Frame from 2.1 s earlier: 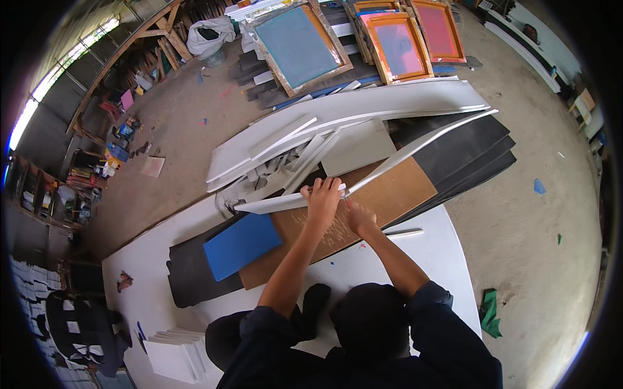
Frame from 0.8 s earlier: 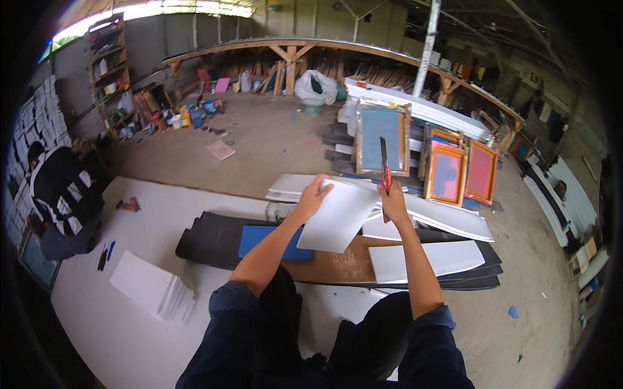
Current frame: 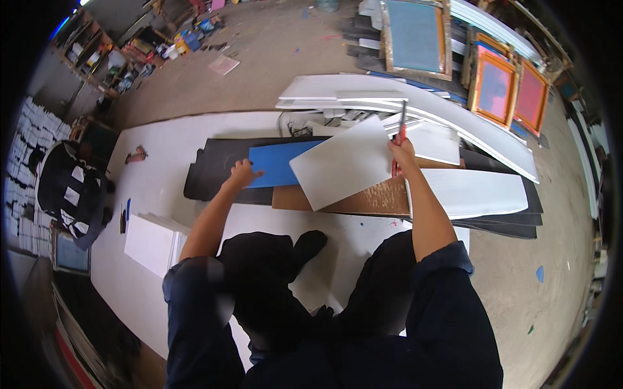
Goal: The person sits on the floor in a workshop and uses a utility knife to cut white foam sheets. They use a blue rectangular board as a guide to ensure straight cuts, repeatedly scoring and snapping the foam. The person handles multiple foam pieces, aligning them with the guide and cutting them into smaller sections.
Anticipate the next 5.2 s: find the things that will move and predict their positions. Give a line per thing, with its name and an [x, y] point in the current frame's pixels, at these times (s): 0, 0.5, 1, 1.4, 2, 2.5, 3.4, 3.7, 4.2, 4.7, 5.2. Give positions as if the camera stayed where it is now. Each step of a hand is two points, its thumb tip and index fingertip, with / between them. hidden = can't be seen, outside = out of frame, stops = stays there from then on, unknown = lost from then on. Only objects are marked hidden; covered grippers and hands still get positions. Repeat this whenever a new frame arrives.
red utility knife: [400, 138] [395, 162] [374, 154] [424, 164] [426, 174] stops
blue rectangular board: [280, 163] [284, 160] [236, 126] [305, 151] [319, 162] [324, 164] [325, 165] [325, 165] [326, 168] [330, 162] [335, 171]
rectangular white foam piece: [345, 163] [323, 164] [309, 169] [309, 169] [309, 169] [311, 166] [313, 127] [312, 127] [314, 129] [319, 121] [328, 146]
left hand: [265, 174]/[249, 163] [256, 165]/[249, 171] [208, 151]/[210, 156] [263, 153]/[262, 154] [278, 169]/[275, 164] [283, 171]/[281, 162] [280, 171]/[280, 163] [280, 171]/[280, 163] [282, 172]/[277, 167] [284, 173]/[280, 163] [285, 176]/[285, 163]
right hand: [387, 143]/[394, 144] [387, 162]/[390, 164] [370, 161]/[371, 163] [424, 171]/[433, 165] [364, 169]/[367, 156] [374, 175]/[378, 162] [373, 179]/[377, 165] [373, 180]/[377, 165] [371, 173]/[382, 163] [373, 161]/[381, 154] [382, 179]/[385, 171]

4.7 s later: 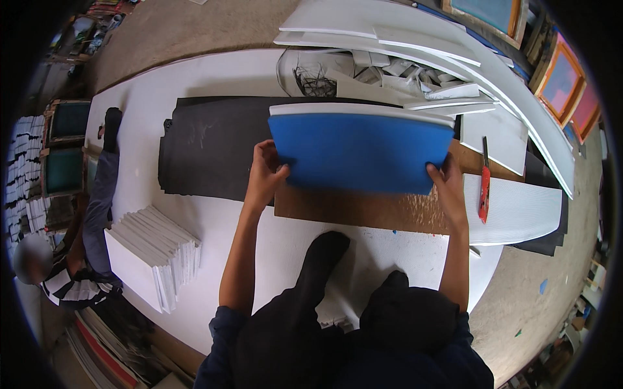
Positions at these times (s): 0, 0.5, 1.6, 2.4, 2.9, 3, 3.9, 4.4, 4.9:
blue rectangular board: [361, 153] [367, 165] hidden [418, 215] [389, 190] [391, 168] [355, 183] stops
rectangular white foam piece: [361, 111] [369, 156] hidden [449, 218] [410, 164] [414, 105] [393, 144] [392, 145] [391, 151]
right hand: [427, 164]/[436, 147] [428, 179]/[435, 169] [513, 361]/[516, 320] [437, 208]/[463, 176] [422, 190]/[437, 165] [429, 166]/[439, 140] [379, 175]/[398, 153] stops

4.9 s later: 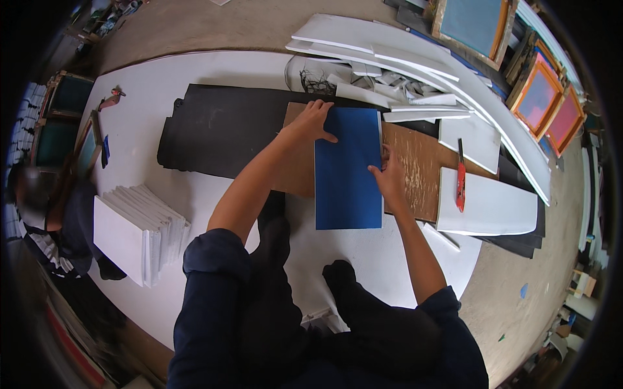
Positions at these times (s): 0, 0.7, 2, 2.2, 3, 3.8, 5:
red utility knife: [460, 180] [460, 180] [452, 202] [507, 284] [436, 322] [424, 190] [386, 137]
blue rectangular board: [349, 168] [346, 153] [350, 140] stops
rectangular white foam piece: [380, 141] [384, 127] [386, 163] stops
left hand: [333, 143]/[333, 102] [343, 220]/[361, 180] [425, 162]/[396, 98] [566, 184]/[494, 26] [420, 231]/[400, 201] [361, 173]/[355, 141] [360, 187]/[367, 131]
right hand: [371, 167]/[384, 146] [372, 155]/[384, 138] [454, 202]/[444, 193] [520, 280]/[499, 256] [468, 304]/[442, 282] [419, 178]/[420, 168] [378, 122]/[378, 135]

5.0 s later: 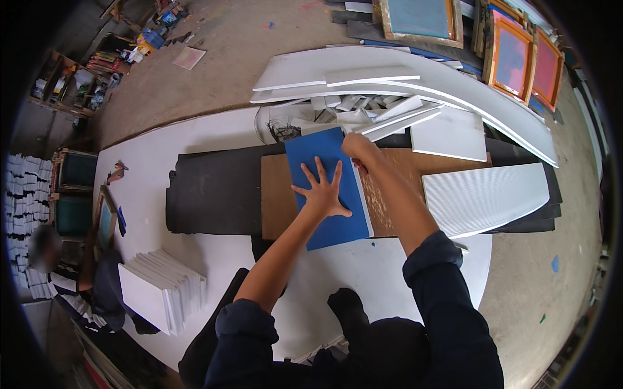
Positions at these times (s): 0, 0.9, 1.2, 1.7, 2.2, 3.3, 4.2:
red utility knife: [358, 163] [376, 225] [373, 204] [376, 217] [386, 221] [364, 159] [363, 143]
left hand: [347, 218]/[340, 163] [352, 239]/[354, 208] [354, 217]/[353, 184] [354, 216]/[352, 184] [355, 216]/[351, 180] [357, 217]/[346, 174] [358, 217]/[345, 174]
right hand: [348, 150]/[353, 162] [367, 216]/[365, 214] [366, 187]/[367, 186] [374, 222]/[379, 221] [384, 224]/[388, 221] [355, 150]/[359, 160] [361, 143]/[366, 143]

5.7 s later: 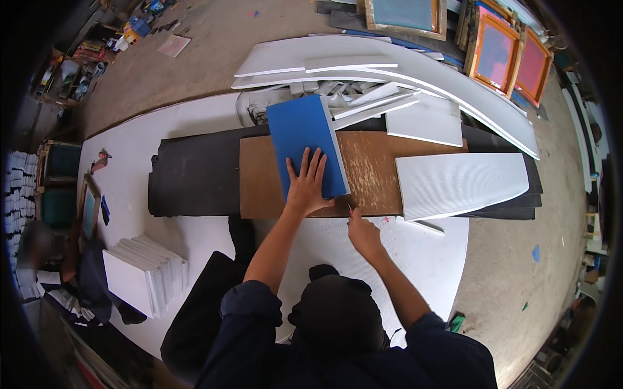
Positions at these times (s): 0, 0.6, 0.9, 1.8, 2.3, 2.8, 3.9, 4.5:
red utility knife: [353, 215] [394, 176] [385, 160] [385, 160] [385, 160] [375, 151] [386, 122] [373, 114]
rectangular white foam piece: [336, 146] [336, 146] [335, 163] [266, 139] [309, 197] [337, 158] [263, 194] [240, 196]
left hand: [332, 202]/[323, 157] [332, 147]/[312, 128] [338, 147]/[311, 121] [206, 48]/[193, 34] [313, 105]/[287, 90] [318, 118]/[305, 96] [298, 117]/[296, 92] [280, 122]/[278, 98]
right hand: [351, 219]/[357, 216] [360, 141]/[365, 131] [337, 130]/[341, 116] [352, 75]/[356, 63] [387, 128]/[382, 120] [378, 158]/[384, 149] [396, 136]/[394, 141] [375, 139]/[377, 135]

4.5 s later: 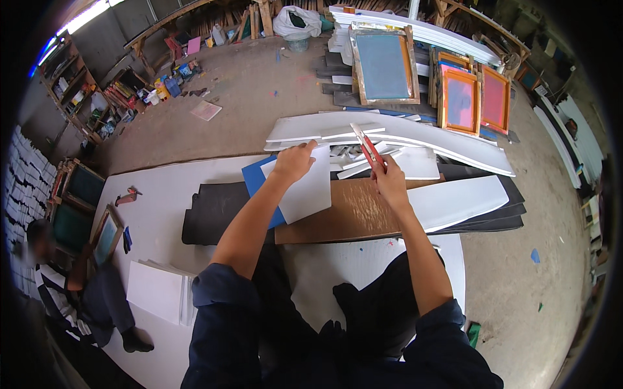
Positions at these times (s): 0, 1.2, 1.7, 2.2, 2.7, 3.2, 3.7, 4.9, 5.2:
red utility knife: [371, 152] [341, 166] [341, 170] [332, 162] [332, 161] [336, 169] [340, 183] [342, 196] [346, 202]
left hand: [315, 161]/[314, 146] [318, 155]/[317, 145] [320, 155]/[318, 145] [319, 155]/[316, 146] [322, 157]/[318, 147] [320, 156]/[316, 147] [324, 161]/[318, 152] [333, 167]/[325, 156] [334, 167]/[327, 156]
right hand: [374, 162]/[374, 162] [346, 181]/[356, 181] [345, 187]/[353, 187] [339, 180]/[344, 177] [332, 173]/[342, 170] [336, 173]/[343, 172] [341, 183]/[347, 188] [340, 195]/[341, 190] [340, 197]/[343, 199]

